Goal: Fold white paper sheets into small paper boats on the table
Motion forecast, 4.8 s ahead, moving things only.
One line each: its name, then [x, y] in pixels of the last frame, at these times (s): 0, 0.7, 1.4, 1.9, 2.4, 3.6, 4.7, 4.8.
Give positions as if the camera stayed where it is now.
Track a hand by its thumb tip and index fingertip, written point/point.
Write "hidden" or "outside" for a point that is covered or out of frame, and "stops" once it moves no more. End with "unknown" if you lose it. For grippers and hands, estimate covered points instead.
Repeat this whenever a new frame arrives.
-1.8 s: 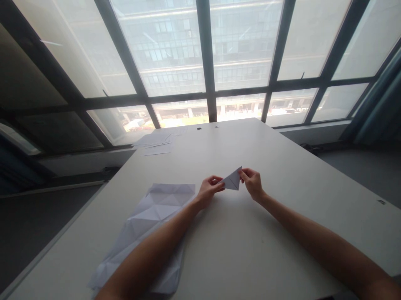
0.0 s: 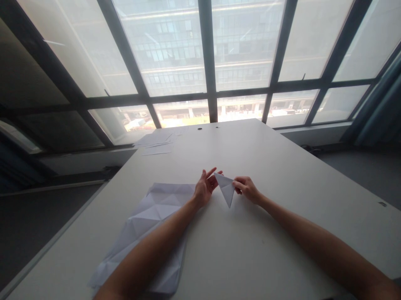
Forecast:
folded white paper boat: [226, 187] [226, 192] [225, 187] [225, 192] [227, 181] stops
left hand: [208, 170]/[218, 170] [220, 176]/[221, 176] [227, 184]/[229, 186] [213, 173]/[220, 175] [225, 181]/[230, 183] [227, 182]/[230, 178] [223, 180]/[224, 173] [222, 179]/[224, 174]
right hand: [233, 182]/[237, 190] [231, 185]/[237, 192] [230, 183]/[235, 190] [229, 188]/[235, 193] [233, 179]/[236, 187] [233, 178]/[234, 185] [237, 180]/[230, 172] [237, 181]/[230, 172]

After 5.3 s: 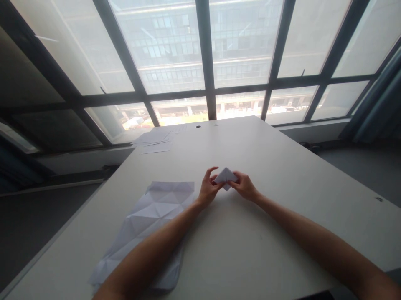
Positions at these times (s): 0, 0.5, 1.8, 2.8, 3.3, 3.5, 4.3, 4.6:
folded white paper boat: [226, 178] [227, 177] [227, 191] [228, 176] [228, 172] [228, 173] [227, 175] [226, 176]
left hand: [226, 182]/[219, 169] [230, 185]/[229, 183] [227, 181]/[229, 187] [214, 172]/[218, 172] [211, 170]/[210, 173] [211, 171]/[209, 174] [224, 180]/[222, 174] [222, 177]/[221, 173]
right hand: [229, 181]/[227, 174] [230, 178]/[229, 181] [227, 181]/[232, 188] [241, 167]/[240, 172] [246, 165]/[245, 168] [240, 168]/[242, 167] [231, 178]/[231, 175] [231, 175]/[230, 176]

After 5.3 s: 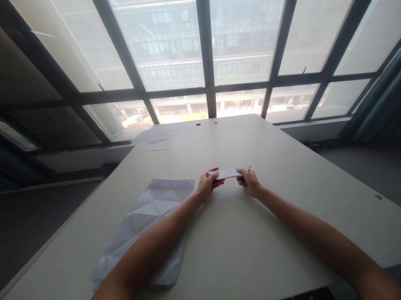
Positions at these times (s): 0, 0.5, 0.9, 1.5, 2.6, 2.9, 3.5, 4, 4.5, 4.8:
folded white paper boat: [229, 173] [221, 172] [219, 171] [220, 173] [210, 168] [217, 171] [221, 164] [223, 173] [226, 178] [228, 180]
left hand: [219, 173]/[218, 169] [221, 173]/[221, 177] [222, 175]/[222, 177] [209, 167]/[210, 166] [213, 169]/[212, 167] [218, 172]/[218, 172] [209, 165]/[209, 162] [222, 174]/[223, 170] [223, 176]/[227, 174] [229, 178]/[230, 177]
right hand: [236, 169]/[237, 172] [226, 177]/[228, 183] [227, 180]/[227, 184] [226, 183]/[227, 187] [238, 167]/[233, 169] [231, 173]/[230, 180] [236, 170]/[236, 176] [226, 180]/[228, 178] [229, 176]/[231, 179] [231, 173]/[232, 172]

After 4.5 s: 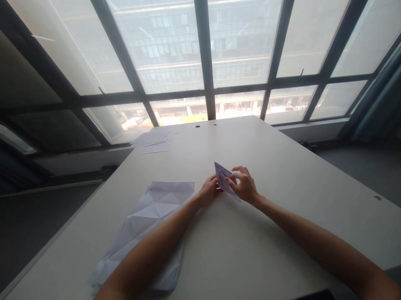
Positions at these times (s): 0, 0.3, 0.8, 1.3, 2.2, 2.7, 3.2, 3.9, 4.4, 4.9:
folded white paper boat: [226, 180] [227, 182] [228, 181] [228, 183] [232, 181] [229, 178] [242, 154] [223, 148] [225, 149] [242, 144]
left hand: [223, 178]/[226, 175] [228, 180]/[230, 179] [224, 181]/[221, 173] [223, 185]/[223, 186] [217, 175]/[219, 182] stops
right hand: [229, 178]/[230, 181] [230, 175]/[231, 174] [231, 179]/[233, 181] [235, 183]/[233, 184] [235, 172]/[234, 176] [230, 183]/[232, 184] [241, 157]/[243, 152] [221, 151]/[224, 146] [224, 145]/[230, 142] [240, 143]/[244, 142]

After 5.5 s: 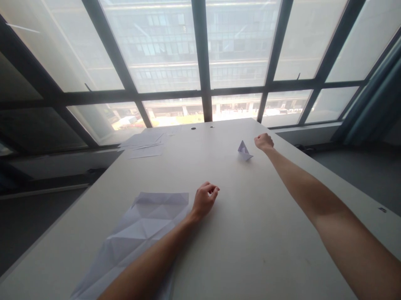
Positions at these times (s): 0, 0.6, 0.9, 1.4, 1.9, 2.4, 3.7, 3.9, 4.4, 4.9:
folded white paper boat: [244, 152] [243, 152] [242, 152] [246, 153] [223, 174] [225, 189] [224, 181] [240, 160] [248, 150] [251, 151]
left hand: [217, 188]/[220, 192] [217, 189]/[220, 192] [217, 189]/[220, 192] [217, 189]/[220, 193] [214, 185]/[217, 177] [222, 196]/[222, 189] [216, 183]/[217, 175] [211, 181]/[215, 180] [212, 185]/[216, 187] [213, 185]/[216, 187]
right hand: [256, 139]/[257, 140] [246, 158]/[245, 156] [243, 158]/[244, 154] [249, 156]/[252, 153] [240, 174]/[237, 178] [241, 189]/[238, 193] [239, 185]/[239, 188] [250, 169]/[250, 172] [249, 158]/[252, 152] [255, 157]/[255, 155]

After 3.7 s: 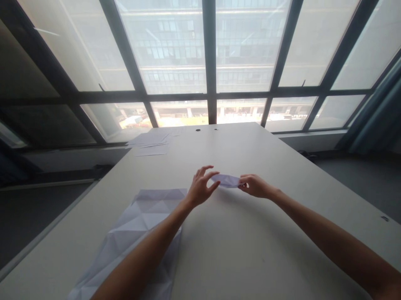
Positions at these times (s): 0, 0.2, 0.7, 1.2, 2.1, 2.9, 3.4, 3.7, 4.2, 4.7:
folded white paper boat: [226, 181] [242, 162] [250, 153] [254, 153] [255, 154] [254, 154] stops
left hand: [218, 182]/[219, 175] [214, 180]/[217, 180] [214, 184]/[218, 187] [215, 185]/[218, 187] [216, 185]/[218, 188] [216, 185]/[218, 188] [216, 185]/[218, 188] [216, 184]/[219, 187] [214, 160]/[219, 164] [171, 184]/[177, 181]
right hand: [240, 186]/[240, 189] [251, 172]/[251, 174] [251, 161]/[254, 155] [257, 160]/[257, 158] [257, 161]/[261, 157] [258, 161]/[261, 158] [255, 164]/[254, 157] [257, 166]/[259, 158] [214, 204]/[211, 194] [202, 204]/[202, 192]

